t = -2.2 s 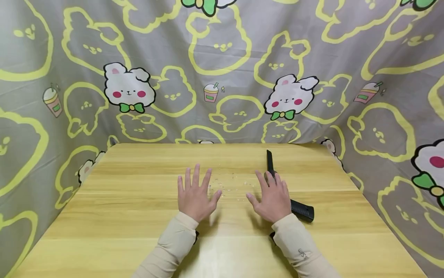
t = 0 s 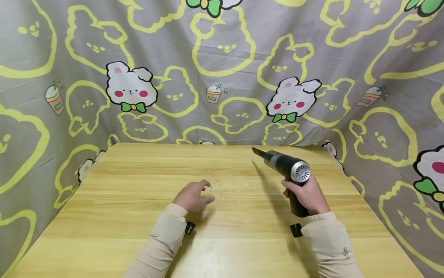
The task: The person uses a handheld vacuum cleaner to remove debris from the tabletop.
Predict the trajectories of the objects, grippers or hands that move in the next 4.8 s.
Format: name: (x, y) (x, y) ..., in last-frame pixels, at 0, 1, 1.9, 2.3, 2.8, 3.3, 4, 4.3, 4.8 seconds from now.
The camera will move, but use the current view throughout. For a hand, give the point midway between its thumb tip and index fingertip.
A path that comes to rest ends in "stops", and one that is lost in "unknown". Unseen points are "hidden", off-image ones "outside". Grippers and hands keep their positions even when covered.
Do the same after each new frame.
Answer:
black handheld vacuum cleaner: (287, 165) (288, 168) (287, 168) (287, 169) (290, 167) (294, 166) (286, 167) (277, 166) (269, 164)
left hand: (212, 193) (212, 193) (188, 182) (189, 183) (196, 186) (206, 191) (205, 192) (196, 186) (192, 185)
right hand: (284, 183) (285, 179) (285, 181) (285, 181) (286, 179) (291, 176) (285, 178) (276, 176) (269, 173)

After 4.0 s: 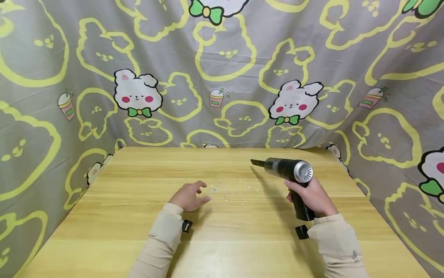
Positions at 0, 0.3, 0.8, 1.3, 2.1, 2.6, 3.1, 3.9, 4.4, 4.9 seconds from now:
black handheld vacuum cleaner: (287, 168) (278, 167) (270, 165) (265, 167) (259, 169) (257, 169) (257, 170) (255, 170) (257, 169) (259, 169)
left hand: (208, 194) (199, 188) (195, 186) (188, 184) (175, 181) (185, 186) (194, 188) (200, 190) (198, 190) (192, 187)
right hand: (286, 179) (277, 177) (270, 175) (265, 177) (260, 179) stops

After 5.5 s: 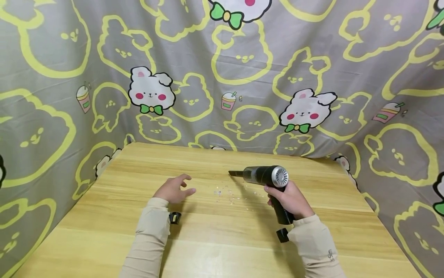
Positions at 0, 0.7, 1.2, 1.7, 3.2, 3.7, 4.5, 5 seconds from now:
left hand: (192, 185) (187, 184) (192, 185) (197, 188) (204, 192) (203, 191) (198, 189) (194, 187)

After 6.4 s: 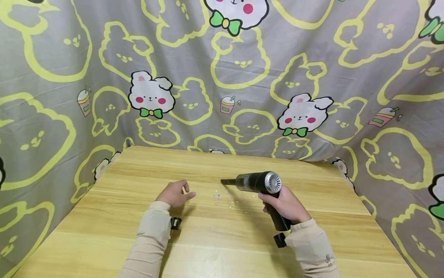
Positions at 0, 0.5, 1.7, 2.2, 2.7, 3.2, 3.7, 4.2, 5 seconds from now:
black handheld vacuum cleaner: (257, 182) (257, 182) (251, 182) (249, 183) (249, 182) (249, 182) (248, 183) (247, 184) (244, 187)
left hand: (191, 195) (196, 197) (203, 201) (206, 204) (205, 204) (200, 201) (195, 199) (191, 197) (185, 196)
right hand: (260, 194) (258, 194) (252, 193) (250, 196) (250, 196) (250, 196) (250, 196) (249, 200) (247, 201)

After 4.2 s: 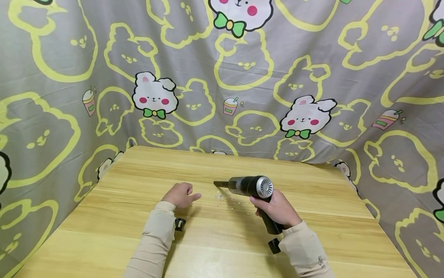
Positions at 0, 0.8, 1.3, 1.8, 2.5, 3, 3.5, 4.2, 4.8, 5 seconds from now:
left hand: (194, 198) (187, 197) (186, 197) (189, 197) (193, 199) (195, 200) (196, 200) (201, 203) stops

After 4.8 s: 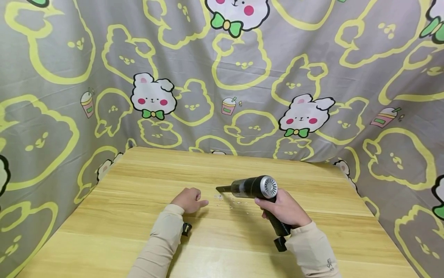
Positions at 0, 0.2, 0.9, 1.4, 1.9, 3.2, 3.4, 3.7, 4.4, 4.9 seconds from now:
black handheld vacuum cleaner: (253, 187) (254, 186) (257, 185) (258, 186) (258, 186) (260, 185) (260, 185) (261, 185) (262, 185) (264, 184)
left hand: (202, 204) (202, 204) (196, 201) (191, 199) (187, 198) (192, 199) (193, 200) (194, 200) (197, 202) (198, 203)
right hand: (255, 201) (257, 201) (260, 199) (262, 200) (260, 201) (263, 201) (263, 201) (264, 201) (266, 201) (268, 200)

